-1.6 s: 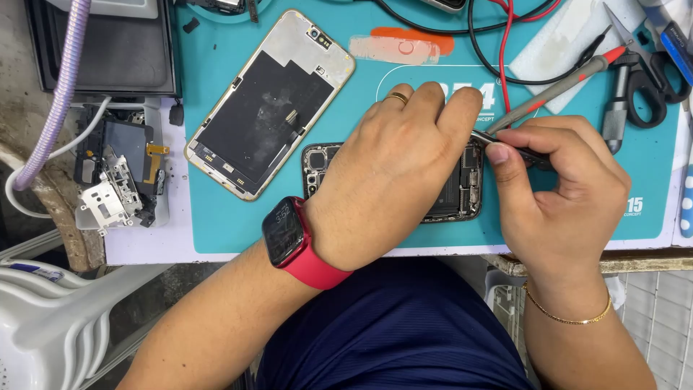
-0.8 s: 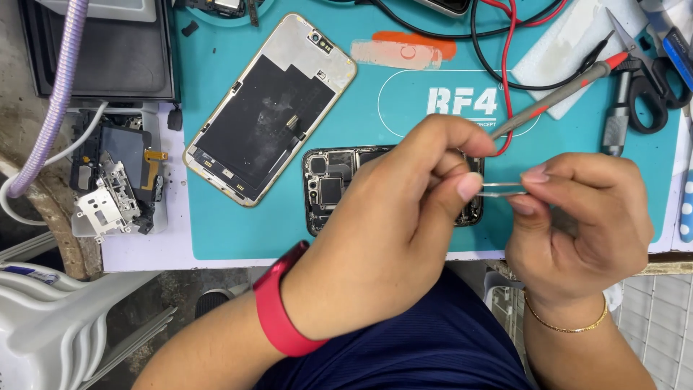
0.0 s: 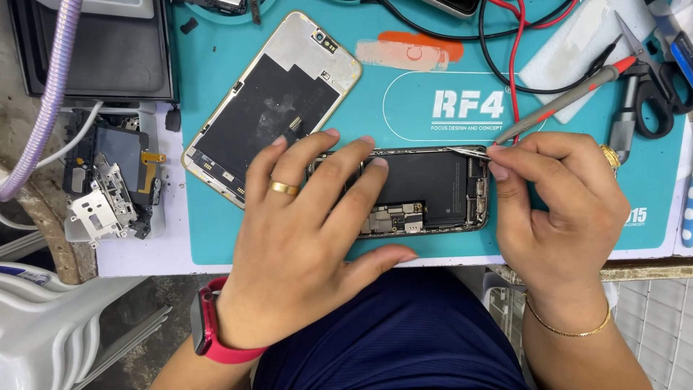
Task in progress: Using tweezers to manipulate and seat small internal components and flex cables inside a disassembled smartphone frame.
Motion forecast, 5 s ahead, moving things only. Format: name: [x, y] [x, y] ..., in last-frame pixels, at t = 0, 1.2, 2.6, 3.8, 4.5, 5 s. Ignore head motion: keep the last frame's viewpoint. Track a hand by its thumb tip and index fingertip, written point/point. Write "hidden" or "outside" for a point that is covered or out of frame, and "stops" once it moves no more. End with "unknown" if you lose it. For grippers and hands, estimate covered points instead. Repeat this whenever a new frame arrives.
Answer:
left hand: [419, 253]/[380, 169] [413, 238]/[380, 165] stops

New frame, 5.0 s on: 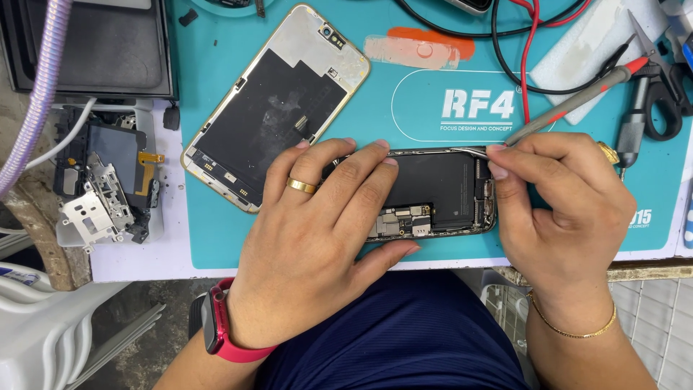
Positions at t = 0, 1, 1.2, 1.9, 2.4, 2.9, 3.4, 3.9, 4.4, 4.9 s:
curved metal tweezers: [483, 155] [488, 155] [485, 154] [477, 153] [493, 154] [539, 163] [565, 207] [487, 326] [529, 171] [503, 164]
left hand: [422, 242]/[391, 168] [422, 242]/[392, 166] [421, 243]/[391, 168] [423, 242]/[393, 168] [423, 243]/[394, 168] [415, 247]/[400, 171] [418, 257]/[396, 188] [446, 344]/[447, 315] [464, 359]/[483, 349] [416, 254]/[392, 186]
right hand: [498, 151]/[492, 154] [502, 153]/[501, 151] [501, 151]/[495, 151] [499, 149]/[486, 151] [506, 151]/[503, 143] [545, 165]/[546, 155] [576, 217]/[586, 217] [499, 333]/[501, 331] [550, 174]/[545, 171] [514, 164]/[515, 159]

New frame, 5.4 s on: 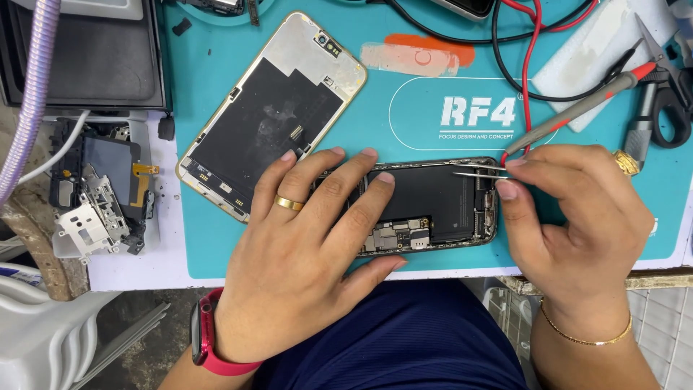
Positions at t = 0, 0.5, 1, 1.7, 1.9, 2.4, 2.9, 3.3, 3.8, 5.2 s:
curved metal tweezers: [499, 172] [499, 167] [493, 166] [492, 165] [488, 164] [484, 163] [493, 165] [489, 164] [486, 163] [491, 166]
right hand: [508, 172]/[516, 169] [509, 162]/[513, 165] [503, 161]/[507, 169] [501, 159]/[504, 167] [497, 158]/[499, 166] [495, 154]/[496, 163] [503, 162]/[507, 164] [496, 159]/[501, 167] [496, 156]/[496, 166] [503, 162]/[506, 167]

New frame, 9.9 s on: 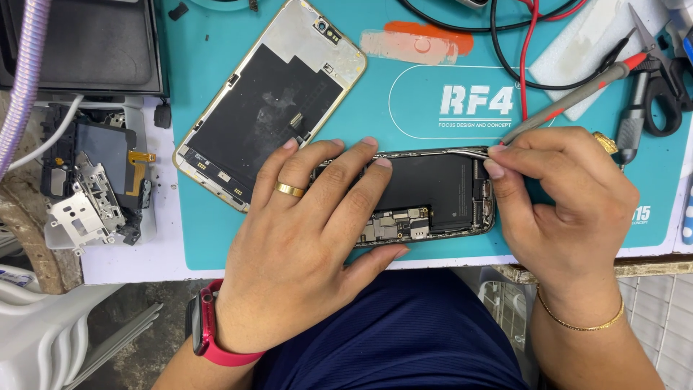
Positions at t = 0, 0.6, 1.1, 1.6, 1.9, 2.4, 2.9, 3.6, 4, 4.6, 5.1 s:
curved metal tweezers: [484, 155] [478, 155] [485, 155] [482, 154] [483, 156] [493, 161] [491, 249] [519, 146] [507, 156] [494, 156] [493, 157]
left hand: [408, 246]/[383, 168] [410, 246]/[384, 168] [409, 246]/[384, 168] [411, 247]/[384, 167] [410, 246]/[385, 169] [410, 247]/[385, 169] [448, 259]/[449, 238] [461, 354]/[483, 339] [447, 251]/[423, 196] [429, 247]/[410, 176] [431, 246]/[411, 175]
right hand: [496, 149]/[495, 157] [493, 148]/[489, 156] [496, 153]/[497, 155] [493, 150]/[494, 159] [495, 152]/[495, 159] [502, 159]/[506, 160] [501, 250]/[506, 240] [528, 149]/[533, 138] [508, 153]/[520, 151] [497, 152]/[505, 159] [496, 150]/[504, 157]

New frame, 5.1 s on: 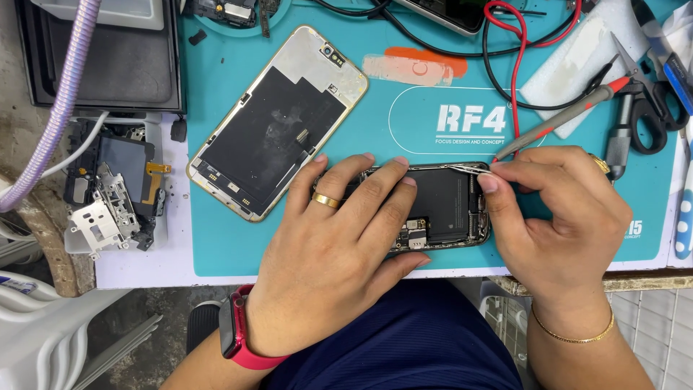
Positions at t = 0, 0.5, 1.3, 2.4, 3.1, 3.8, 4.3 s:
right hand: [489, 165]/[497, 171] [489, 165]/[496, 174] [505, 166]/[511, 177] [496, 166]/[505, 172] [494, 164]/[500, 173] [493, 169]/[499, 173] [489, 168]/[494, 172]

